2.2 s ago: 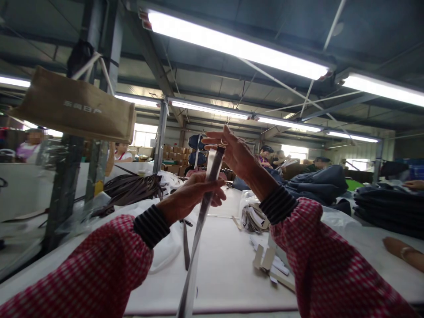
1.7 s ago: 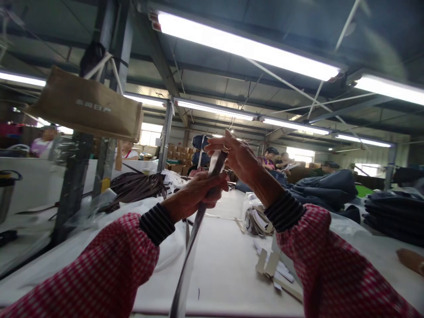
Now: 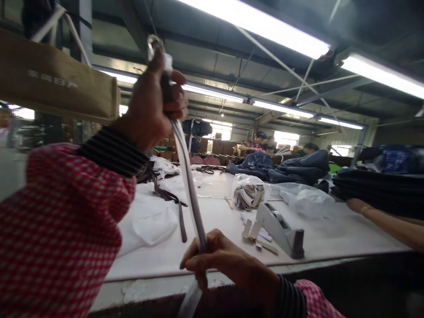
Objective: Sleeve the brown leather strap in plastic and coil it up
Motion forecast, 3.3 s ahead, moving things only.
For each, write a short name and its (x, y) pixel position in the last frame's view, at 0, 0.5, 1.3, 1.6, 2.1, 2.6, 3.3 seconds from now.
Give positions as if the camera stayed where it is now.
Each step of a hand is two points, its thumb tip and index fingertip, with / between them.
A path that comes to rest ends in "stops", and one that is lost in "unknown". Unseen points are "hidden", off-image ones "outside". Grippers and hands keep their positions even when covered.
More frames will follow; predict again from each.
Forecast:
brown leather strap in plastic sleeve: (197, 216) (234, 193) (259, 225) (257, 242) (265, 285) (262, 277) (263, 257)
right hand: (189, 263)/(185, 267) (395, 286)/(394, 295) (269, 241)/(262, 232) (275, 239)/(273, 247) (290, 313)/(273, 267) (272, 288)/(266, 269) (273, 254)/(264, 244)

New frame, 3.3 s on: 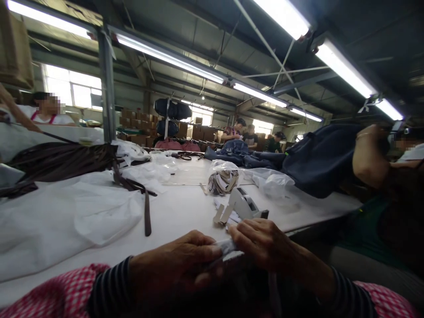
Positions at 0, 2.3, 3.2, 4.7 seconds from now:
brown leather strap in plastic sleeve: (226, 248) (199, 263) (185, 241) (181, 226)
right hand: (236, 243)/(228, 234) (210, 239)/(213, 238) (209, 234)/(210, 225) (204, 217)/(202, 221)

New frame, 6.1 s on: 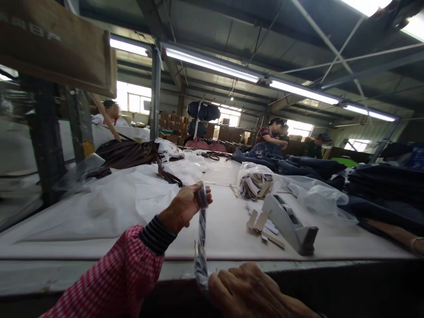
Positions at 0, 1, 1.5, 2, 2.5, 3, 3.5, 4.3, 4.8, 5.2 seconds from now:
brown leather strap in plastic sleeve: (202, 216) (211, 228) (199, 220) (201, 213) (208, 225) (212, 216) (213, 214) (209, 213) (208, 215) (209, 209)
beige and white paper strip: hidden hidden hidden hidden hidden hidden (253, 218) (222, 210) (216, 224) (215, 222)
left hand: (202, 184)/(208, 188) (206, 213)/(212, 244) (192, 195)/(197, 217) (210, 221)/(206, 219) (203, 234)/(205, 230) (213, 229)/(211, 227) (214, 220)/(209, 224) (208, 203)/(211, 210) (208, 204)/(211, 208) (212, 211)/(208, 216)
right hand: (221, 312)/(222, 297) (223, 221)/(214, 225) (214, 224)/(209, 216) (215, 218)/(210, 217) (218, 231)/(213, 224) (215, 229)/(214, 226) (260, 225)/(257, 222) (235, 227)/(229, 227) (230, 245)/(223, 250) (226, 226)/(221, 233)

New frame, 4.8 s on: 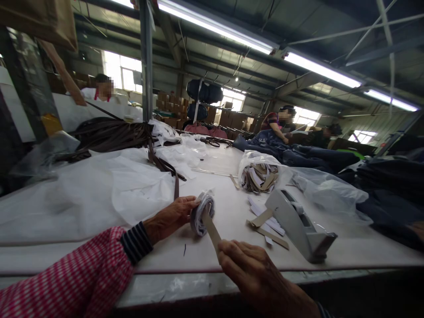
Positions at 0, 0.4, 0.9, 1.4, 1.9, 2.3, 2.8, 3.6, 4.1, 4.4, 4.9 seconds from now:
brown leather strap in plastic sleeve: (202, 215) (204, 208) (208, 220) (207, 224) (207, 220) (208, 220) (206, 220) (209, 223) (209, 219) stops
beige and white paper strip: (212, 231) (210, 228) (210, 231) (208, 230) (211, 221) (208, 227) (207, 227) (206, 234) (206, 230) (207, 223) (211, 222)
left hand: (203, 201)/(207, 206) (208, 212)/(202, 217) (207, 230)/(209, 235) (202, 232)/(208, 217) (211, 231)/(207, 225) (212, 230)/(212, 234) (209, 235)/(209, 232) (209, 234)/(206, 233) (208, 237)/(210, 234) (206, 224)/(204, 225) (211, 223)/(208, 225)
right hand: (230, 265)/(220, 268) (225, 234)/(218, 244) (216, 225)/(214, 229) (210, 222)/(208, 216) (212, 214)/(214, 218) (208, 224)/(209, 227) (210, 227)/(211, 232) (211, 236)/(211, 246) (213, 237)/(207, 236) (266, 221)/(261, 215) (328, 229)/(326, 234)

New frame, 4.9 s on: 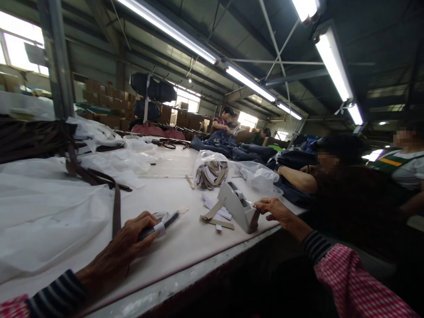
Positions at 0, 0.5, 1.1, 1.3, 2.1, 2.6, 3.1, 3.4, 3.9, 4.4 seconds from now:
brown leather strap in plastic sleeve: (160, 224) (157, 216) (153, 212) (151, 215) (141, 227) (139, 230) (141, 241) (145, 237) (154, 247) (148, 237)
beige and white paper strip: (160, 229) (155, 219) (152, 214) (151, 216) (147, 216) (144, 216) hidden hidden hidden hidden
piece of clear tape: hidden (259, 208) (246, 219) (180, 225) (148, 215) (146, 219) hidden hidden hidden hidden
left hand: (160, 230)/(157, 233) (158, 221)/(154, 227) (151, 212)/(150, 221) (150, 214)/(149, 222) (142, 211)/(143, 225) (138, 213)/(138, 226) (141, 218)/(140, 232) (153, 231)/(154, 229) (154, 239)/(153, 240) (152, 234)/(163, 226)
right hand: (255, 205)/(255, 209) (263, 208)/(264, 210) (243, 222)/(249, 231) (180, 222)/(189, 230) (148, 213)/(153, 226) (146, 219)/(150, 230) (153, 220)/(144, 212) (160, 221)/(152, 220) (169, 235)/(168, 236) (153, 232)/(163, 235)

